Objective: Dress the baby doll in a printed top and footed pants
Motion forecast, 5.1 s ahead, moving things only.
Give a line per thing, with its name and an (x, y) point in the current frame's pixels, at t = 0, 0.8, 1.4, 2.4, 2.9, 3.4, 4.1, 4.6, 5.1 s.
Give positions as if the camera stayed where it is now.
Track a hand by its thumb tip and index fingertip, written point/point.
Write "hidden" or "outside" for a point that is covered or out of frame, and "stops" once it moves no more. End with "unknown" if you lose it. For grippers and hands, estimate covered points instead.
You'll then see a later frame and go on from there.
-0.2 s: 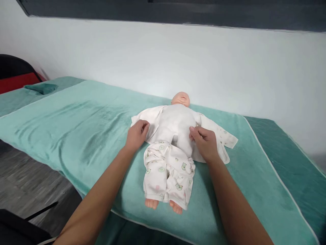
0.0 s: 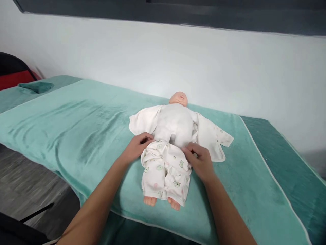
white printed baby pants: (167, 170) (165, 171) (164, 174) (168, 172) (169, 161) (168, 162) (169, 161) (169, 161) (170, 164)
left hand: (154, 139)/(153, 142) (150, 149)/(148, 150) (154, 160)/(160, 153) (163, 158)/(157, 154) (156, 124)/(152, 127) (157, 130)/(159, 125) (165, 125)/(166, 125) (160, 124)/(161, 124) (171, 134)/(169, 126)
right hand: (183, 147)/(189, 157) (188, 168)/(189, 168) (176, 165)/(176, 163) (190, 144)/(193, 150) (191, 133)/(195, 141) (191, 143)/(191, 140) (191, 139)/(188, 134) (192, 134)/(189, 128) (194, 134)/(190, 128)

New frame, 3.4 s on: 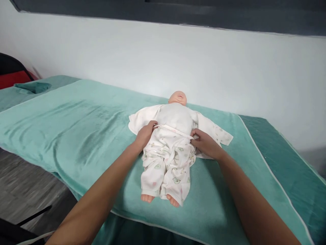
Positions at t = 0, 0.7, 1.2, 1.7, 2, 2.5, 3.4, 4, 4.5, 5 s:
left hand: (157, 129)/(159, 125) (164, 124)/(166, 124) (159, 123)/(160, 123) (170, 133)/(169, 125) (162, 118)/(161, 117) (160, 117)/(158, 122) (163, 132)/(166, 125) (166, 126)/(167, 120) (164, 123)/(164, 119) (158, 124)/(157, 116)
right hand: (191, 142)/(191, 139) (191, 138)/(188, 133) (191, 133)/(189, 127) (194, 133)/(190, 127) (192, 131)/(193, 126) (190, 133)/(190, 128) (185, 131)/(183, 128) (184, 130)/(184, 122) unknown

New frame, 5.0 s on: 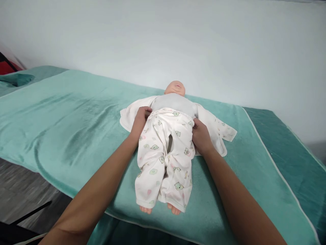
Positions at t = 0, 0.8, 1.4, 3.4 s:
white printed baby pants: (166, 157) (167, 156) (165, 155) (170, 145)
left hand: (153, 119)/(152, 110) (153, 114)/(155, 111) (154, 111)/(157, 108) (159, 106)/(164, 100)
right hand: (187, 126)/(187, 126) (192, 122)/(188, 121) (190, 123)/(189, 120) (185, 114)/(183, 105)

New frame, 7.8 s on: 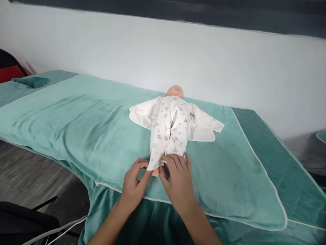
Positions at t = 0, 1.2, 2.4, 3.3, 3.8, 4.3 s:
left hand: (150, 168)/(153, 168) (141, 169)/(141, 169) (165, 182)/(169, 181) (155, 174)/(158, 167) (149, 167)/(152, 166) (162, 130)/(165, 125)
right hand: (164, 166)/(160, 162) (161, 173)/(155, 173) (193, 189)/(189, 185) (191, 148)/(187, 140) (190, 148)/(184, 141) (180, 136)/(177, 128)

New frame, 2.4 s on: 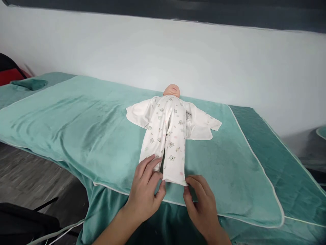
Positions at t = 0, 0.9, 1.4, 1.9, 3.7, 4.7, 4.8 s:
left hand: (161, 181)/(164, 180) (151, 173)/(154, 166) (145, 166)/(148, 166) (159, 129)/(162, 125) unknown
right hand: (189, 187)/(184, 183) (188, 147)/(184, 139) (186, 147)/(181, 139) (177, 135)/(174, 127) (182, 141)/(179, 141) (176, 118)/(175, 119) (173, 124)/(172, 123)

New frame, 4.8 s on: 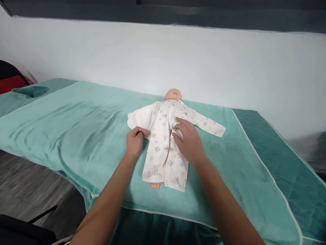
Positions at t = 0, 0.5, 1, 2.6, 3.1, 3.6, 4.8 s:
left hand: (142, 135)/(146, 133) (141, 133)/(144, 132) (136, 121)/(131, 120) (19, 229)/(15, 238) unknown
right hand: (175, 132)/(173, 131) (185, 138)/(185, 142) (174, 104)/(174, 100) (176, 108)/(175, 100) (176, 108)/(175, 100) (177, 106)/(176, 101) (178, 97)/(178, 98)

